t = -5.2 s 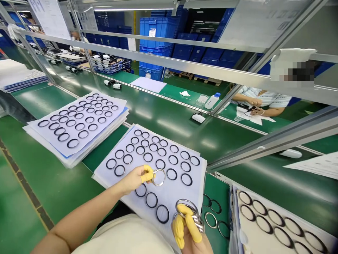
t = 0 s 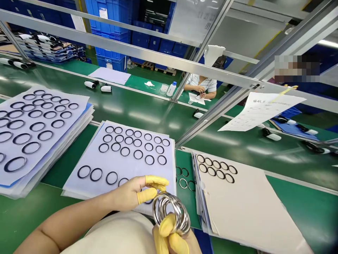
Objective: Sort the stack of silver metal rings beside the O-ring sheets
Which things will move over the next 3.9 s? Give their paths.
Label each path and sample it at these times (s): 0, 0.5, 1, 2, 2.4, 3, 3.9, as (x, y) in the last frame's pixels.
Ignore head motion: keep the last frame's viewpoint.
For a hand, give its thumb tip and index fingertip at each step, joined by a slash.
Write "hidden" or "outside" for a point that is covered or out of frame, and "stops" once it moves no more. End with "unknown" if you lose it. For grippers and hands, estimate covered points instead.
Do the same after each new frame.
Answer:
stack of silver metal rings: (171, 213) (138, 215) (146, 225) (202, 215) (207, 218) (204, 227) (208, 235)
left hand: (157, 190)/(167, 182) (141, 210)/(158, 192) (141, 212)/(153, 210) (205, 234)/(198, 240) (208, 245)/(199, 252) (205, 223)/(190, 235) (197, 223)/(208, 234)
right hand: (164, 234)/(157, 229) (127, 236)/(121, 222) outside/(123, 247) (179, 220)/(172, 214) unknown

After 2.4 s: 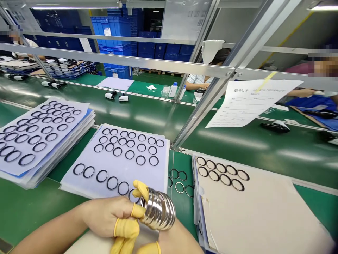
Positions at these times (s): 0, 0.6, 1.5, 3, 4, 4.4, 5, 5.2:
stack of silver metal rings: (157, 210) (151, 217) (149, 223) (137, 244) (140, 234) (148, 213) (152, 206) (150, 212)
left hand: (140, 229)/(144, 242) (147, 211)/(139, 224) (142, 212)/(151, 224) (133, 223)/(138, 239) (135, 218)/(141, 240) (143, 203)/(147, 210) (132, 207)/(128, 214) (125, 227)/(136, 233)

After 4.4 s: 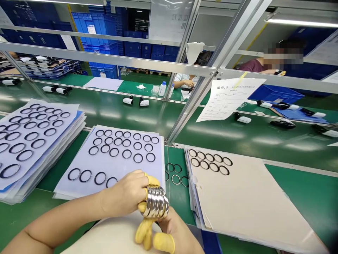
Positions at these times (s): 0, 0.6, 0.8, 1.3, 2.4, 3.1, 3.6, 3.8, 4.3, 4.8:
stack of silver metal rings: (155, 202) (158, 196) (158, 201) (167, 204) (156, 198) (159, 200) (161, 187) (160, 189) (156, 187) (149, 184)
left hand: (150, 195)/(153, 201) (139, 200)/(136, 208) (136, 218)/(146, 223) (152, 200)/(158, 222) (152, 191)/(158, 198) (137, 211)/(141, 212) (148, 183)/(149, 205) (155, 182)/(152, 196) (151, 181)/(156, 188) (136, 183)/(137, 190)
right hand: (156, 246)/(137, 226) (152, 216)/(139, 212) (146, 226)/(134, 205) unknown

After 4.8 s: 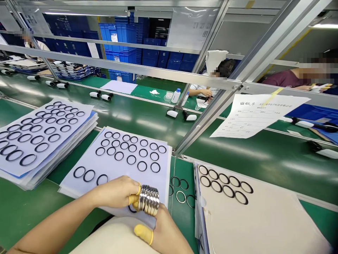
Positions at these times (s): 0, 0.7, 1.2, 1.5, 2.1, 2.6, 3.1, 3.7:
stack of silver metal rings: (148, 200) (159, 197) (155, 201) (152, 196) (152, 196) (160, 196) (154, 200) (154, 189)
left hand: (135, 196)/(134, 204) (146, 207)/(151, 219) (154, 202)/(150, 209) (146, 190)/(152, 197) (133, 194)/(131, 199) (145, 225)/(153, 222) (145, 190)/(144, 212) (152, 203)/(150, 201)
right hand: (136, 228)/(134, 203) (157, 225)/(139, 185) (147, 224)/(143, 197) (145, 219)/(135, 220) (137, 217)/(129, 197) (143, 225)/(139, 188) (146, 226)/(143, 181) (150, 205)/(142, 190)

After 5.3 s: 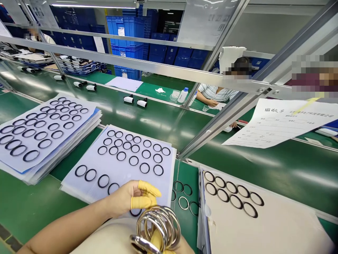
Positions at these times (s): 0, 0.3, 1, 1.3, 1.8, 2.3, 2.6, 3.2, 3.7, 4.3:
stack of silver metal rings: (157, 229) (161, 218) (162, 204) (161, 205) (152, 221) (155, 219) (155, 219) (155, 215) (150, 218) (149, 211)
left hand: (153, 204)/(160, 198) (153, 202)/(161, 195) (150, 196)/(157, 187) (151, 195)/(158, 187) (152, 192)/(157, 192) (153, 194)/(159, 196) (150, 193)/(159, 195) (127, 243)/(157, 188) (148, 204)/(155, 207) (147, 199)/(155, 200)

